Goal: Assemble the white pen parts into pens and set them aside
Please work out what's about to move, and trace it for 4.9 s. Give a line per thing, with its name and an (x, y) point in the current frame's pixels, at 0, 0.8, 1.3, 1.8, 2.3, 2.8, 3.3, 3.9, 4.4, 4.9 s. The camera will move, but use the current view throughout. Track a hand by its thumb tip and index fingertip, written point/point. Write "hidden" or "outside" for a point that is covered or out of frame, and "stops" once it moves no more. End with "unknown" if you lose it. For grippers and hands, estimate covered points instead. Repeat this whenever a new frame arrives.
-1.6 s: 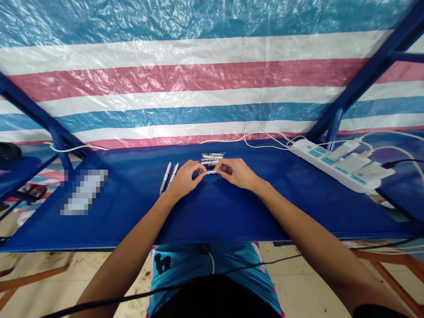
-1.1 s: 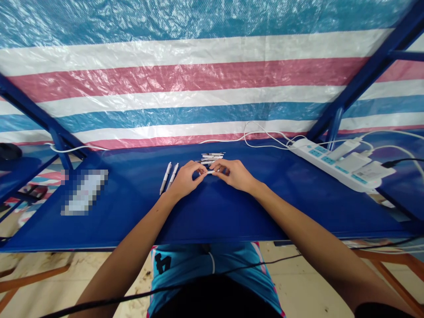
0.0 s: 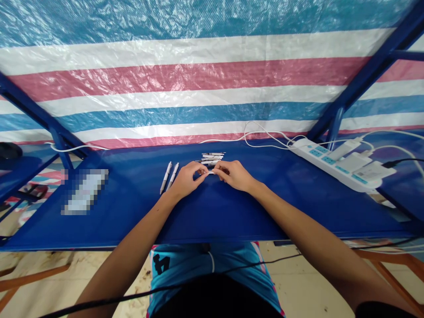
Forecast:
right hand: (210, 170)/(216, 177) (211, 177)/(212, 176) (212, 177)/(213, 176) (211, 178)/(213, 176) (211, 172)/(217, 180) (213, 176)/(213, 175) (218, 166)/(219, 166) (217, 166)/(218, 167) (218, 166)/(218, 166) (216, 170)/(217, 171)

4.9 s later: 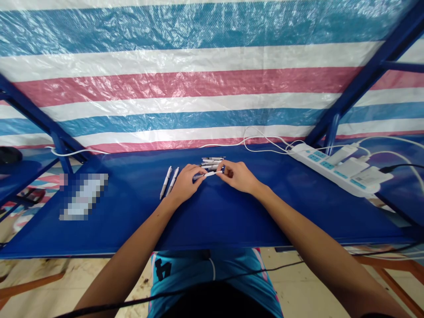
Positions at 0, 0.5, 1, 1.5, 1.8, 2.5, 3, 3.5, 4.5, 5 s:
white pen barrel: (208, 175) (209, 177) (210, 178) (210, 179) (210, 179) (209, 176) (202, 167) (202, 170) stops
thin black ink refill: hidden hidden hidden hidden hidden hidden (213, 172) (213, 173) (212, 181) (210, 183)
right hand: (216, 175)/(217, 176) (215, 177)/(216, 178) (211, 177)/(217, 181) (209, 179)/(219, 183) (209, 180)/(218, 183) (215, 170)/(222, 178) (224, 168)/(221, 169) (221, 176)/(217, 173) (221, 179)/(218, 180) (220, 180)/(218, 184)

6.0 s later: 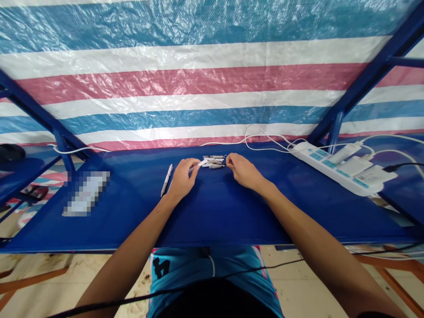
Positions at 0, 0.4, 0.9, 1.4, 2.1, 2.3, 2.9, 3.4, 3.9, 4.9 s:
white pen barrel: (199, 164) (201, 165) (206, 171) (207, 174) (207, 174) (207, 175) (208, 175) (205, 172) stops
thin black ink refill: (217, 166) (217, 165) (216, 170) (216, 171) (217, 173) (217, 174) (217, 173) (218, 162) (211, 156) (215, 159)
left hand: (198, 166)/(201, 166) (197, 166)/(201, 166) (203, 171)/(207, 171) (205, 173)/(209, 175) (205, 174)/(209, 176) (206, 174)/(209, 176) (206, 174)/(209, 176) (205, 171)/(207, 174) stops
right hand: (228, 164)/(225, 167) (229, 163)/(227, 166) (224, 169)/(222, 173) (222, 171)/(222, 174) (219, 173)/(221, 177) (219, 173)/(220, 177) (218, 171)/(218, 174) (222, 159)/(223, 165) (220, 172)/(215, 171) (220, 178)/(216, 179)

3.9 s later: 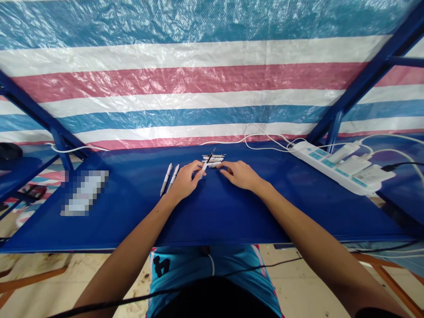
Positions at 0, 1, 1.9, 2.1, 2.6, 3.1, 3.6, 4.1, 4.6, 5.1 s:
thin black ink refill: (211, 155) (215, 158) (215, 158) (215, 159) (216, 160) stops
right hand: (219, 172)/(214, 170) (219, 177)/(216, 178) (218, 171)/(217, 173) (218, 170)/(215, 171) (219, 168)/(214, 171) (220, 164)/(220, 164) (225, 153)/(229, 155) stops

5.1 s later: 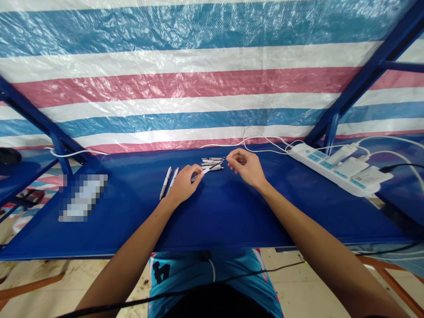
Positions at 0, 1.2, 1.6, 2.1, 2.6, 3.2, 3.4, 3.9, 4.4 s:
thin black ink refill: (218, 163) (216, 166) (215, 170) (214, 173) (214, 174) (216, 170) (215, 169) (211, 163) (211, 161)
left hand: (202, 173)/(203, 174) (202, 174)/(204, 175) (201, 175)/(202, 178) (199, 177)/(201, 182) (197, 178)/(201, 182) (202, 175)/(205, 178) (202, 174)/(205, 177) (199, 170)/(201, 176) (200, 171)/(202, 174)
right hand: (223, 158)/(228, 161) (218, 165)/(223, 167) (216, 168)/(221, 172) (215, 171)/(221, 175) (213, 173)/(221, 177) (215, 169)/(221, 172) (215, 171)/(220, 172) (220, 173)/(214, 168) (216, 178)/(208, 173)

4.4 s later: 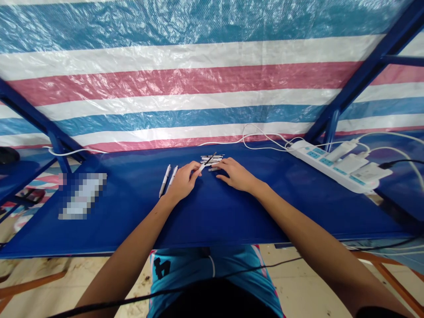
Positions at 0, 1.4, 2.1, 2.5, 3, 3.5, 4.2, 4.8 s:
right hand: (215, 176)/(207, 170) (227, 160)/(222, 161) (225, 162)/(220, 163) (226, 160)/(221, 162) (224, 162)/(220, 163) (226, 159)/(222, 163) (225, 158)/(222, 162) (222, 162)/(218, 165)

